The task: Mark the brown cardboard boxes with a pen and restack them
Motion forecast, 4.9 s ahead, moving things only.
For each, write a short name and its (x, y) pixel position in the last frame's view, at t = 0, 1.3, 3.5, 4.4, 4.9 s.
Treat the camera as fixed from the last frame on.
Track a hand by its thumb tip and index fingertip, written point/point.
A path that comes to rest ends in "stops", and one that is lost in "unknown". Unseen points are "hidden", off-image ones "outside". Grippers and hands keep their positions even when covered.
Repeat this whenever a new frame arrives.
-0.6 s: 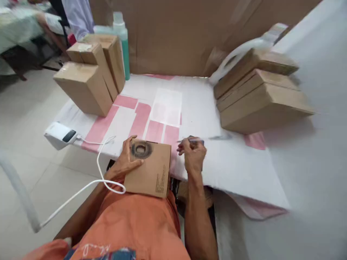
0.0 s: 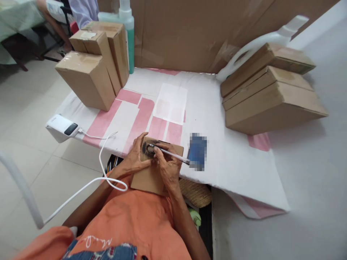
flat brown cardboard box with black ring mark: (155, 170) (149, 162) (140, 162) (150, 149) (156, 138)
clear pen with black cap: (171, 154) (179, 136) (180, 141) stops
dark smartphone: (197, 152) (197, 152) (158, 160) (200, 155) (203, 155)
left hand: (152, 161)/(147, 133) (148, 153)/(137, 128) (149, 158)/(138, 131) (135, 137)/(129, 125) (130, 147)/(125, 127)
right hand: (155, 147)/(155, 146) (174, 146)/(176, 149) (175, 152)/(150, 155) (199, 156)/(202, 152) (166, 149)/(171, 134)

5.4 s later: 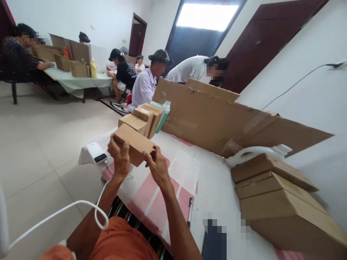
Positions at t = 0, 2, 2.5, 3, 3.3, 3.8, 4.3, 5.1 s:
flat brown cardboard box with black ring mark: (133, 144) (121, 135) stops
brown cardboard box with blackened corner hole: (290, 227) (180, 168) (178, 178) (191, 188) (189, 189) (206, 191) (187, 208) outside
left hand: (126, 140)/(113, 133) (163, 161)/(157, 151) (154, 175)/(158, 169) (158, 202)/(162, 183) (171, 220)/(180, 197) (182, 207)/(195, 183) (175, 181)/(178, 171) (159, 229)/(166, 215)
right hand: (144, 150)/(146, 147) (184, 190)/(181, 178) (196, 202)/(192, 201) (189, 210)/(183, 199) (205, 209)/(188, 203) (221, 215)/(210, 204) unknown

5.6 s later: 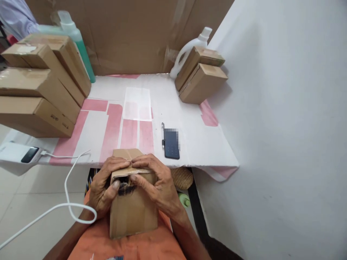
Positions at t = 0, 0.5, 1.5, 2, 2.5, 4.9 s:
brown cardboard box with blackened corner hole: (133, 196) (135, 196) (135, 184) (139, 187) (138, 188) (111, 168)
clear pen with black cap: (163, 136) (163, 136) (192, 140) (192, 184) (196, 187) (149, 132)
dark smartphone: (171, 144) (171, 144) (171, 144) (171, 144) (171, 144) (131, 186)
left hand: (119, 181)/(129, 167) (126, 194)/(128, 163) (128, 177)/(125, 151) (134, 179)/(130, 153) (134, 179)/(130, 154) (122, 169)/(118, 151)
right hand: (129, 176)/(131, 170) (162, 154)/(163, 157) (172, 139)/(174, 143) (152, 166)/(147, 162) (148, 168)/(144, 170) (150, 168)/(122, 174)

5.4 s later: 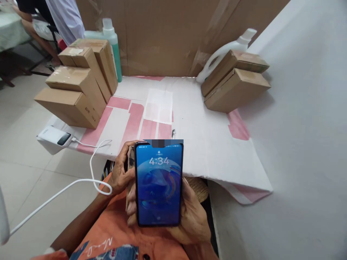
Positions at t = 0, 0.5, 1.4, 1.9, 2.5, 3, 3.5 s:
brown cardboard box with blackened corner hole: (139, 168) (146, 176) (148, 163) (151, 141) (149, 132) (152, 121) (131, 69)
dark smartphone: (159, 185) (196, 176) (197, 150) (199, 148) stops
right hand: (182, 174)/(137, 181) (225, 170)/(174, 175) (186, 164)/(192, 150) (155, 158)/(152, 156) (185, 129)/(158, 139) (152, 140)/(157, 130) (133, 124)/(138, 108)

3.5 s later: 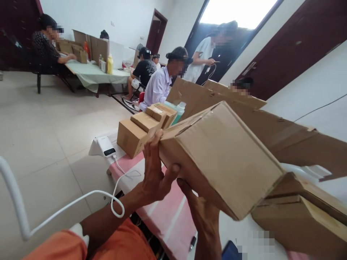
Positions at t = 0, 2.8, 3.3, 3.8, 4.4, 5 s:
brown cardboard box with blackened corner hole: (220, 159) (174, 132) stops
small brown cardboard box with circled corner hole: (301, 227) (218, 168) (190, 173) (193, 183) (195, 190) (200, 197)
left hand: (177, 167)/(163, 132) (196, 168)/(189, 162) (167, 186)/(167, 177) (171, 169)/(172, 171) (169, 178)/(173, 176) (178, 184)/(178, 170)
right hand: (181, 182)/(188, 170) (228, 190)/(215, 178) (187, 196)/(186, 189) (175, 206)/(198, 203) (216, 225)/(188, 212) (225, 215)/(218, 203)

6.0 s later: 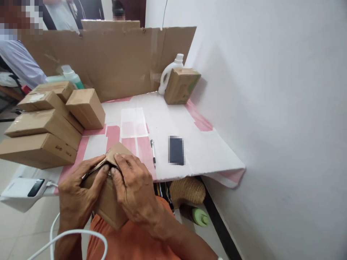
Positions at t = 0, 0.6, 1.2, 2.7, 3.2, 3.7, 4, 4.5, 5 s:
small brown cardboard box with circled corner hole: (108, 189) (116, 178) (124, 180) (121, 180) (113, 178) (118, 153) (121, 151) (124, 148) (117, 132)
clear pen with black cap: (153, 154) (153, 154) (155, 166) (118, 167) (146, 148) (121, 171) stops
left hand: (106, 166)/(106, 158) (99, 153)/(104, 148) (106, 158)/(114, 149) (105, 161)/(113, 154) (91, 158)/(100, 151) (77, 154)/(101, 146) (94, 160)/(106, 156) (91, 154)/(104, 146) (112, 148)/(97, 139)
right hand: (112, 170)/(108, 157) (152, 156)/(157, 159) (148, 158)/(146, 156) (139, 164)/(137, 168) (154, 155)/(156, 155) (126, 185)/(136, 152) (126, 177)/(135, 150) (141, 148)/(141, 139) (131, 135)/(128, 138)

